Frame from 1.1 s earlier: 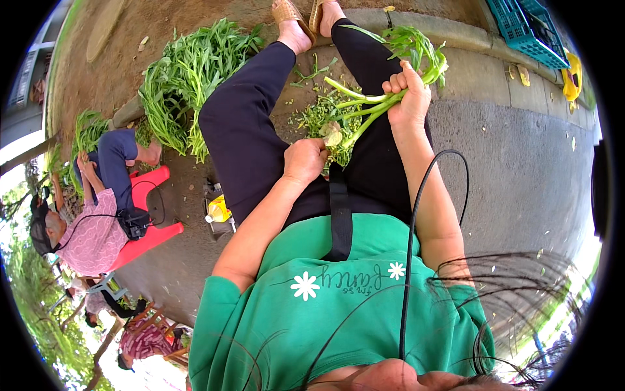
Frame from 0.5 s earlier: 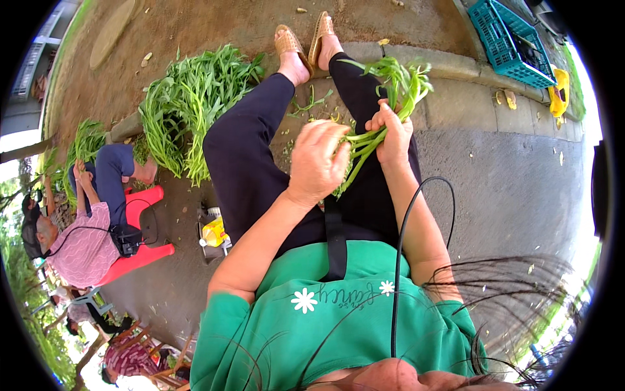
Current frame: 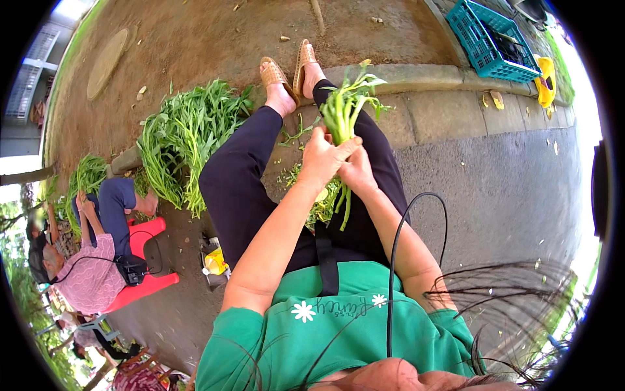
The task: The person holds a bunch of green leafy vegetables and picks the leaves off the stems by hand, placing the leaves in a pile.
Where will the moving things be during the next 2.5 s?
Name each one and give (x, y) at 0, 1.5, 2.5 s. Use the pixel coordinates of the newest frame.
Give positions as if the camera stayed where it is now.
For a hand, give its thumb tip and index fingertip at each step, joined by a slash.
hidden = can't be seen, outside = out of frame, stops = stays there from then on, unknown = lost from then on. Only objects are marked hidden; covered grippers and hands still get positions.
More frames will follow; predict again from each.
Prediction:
bunch of leafy green stems: (344, 129) (131, 113) (185, 146)
left hand: (356, 140)/(332, 128) (146, 115)/(137, 116) (196, 165)/(183, 159)
right hand: (326, 155)/(330, 136) (326, 175)/(322, 163) (316, 187)/(311, 179)

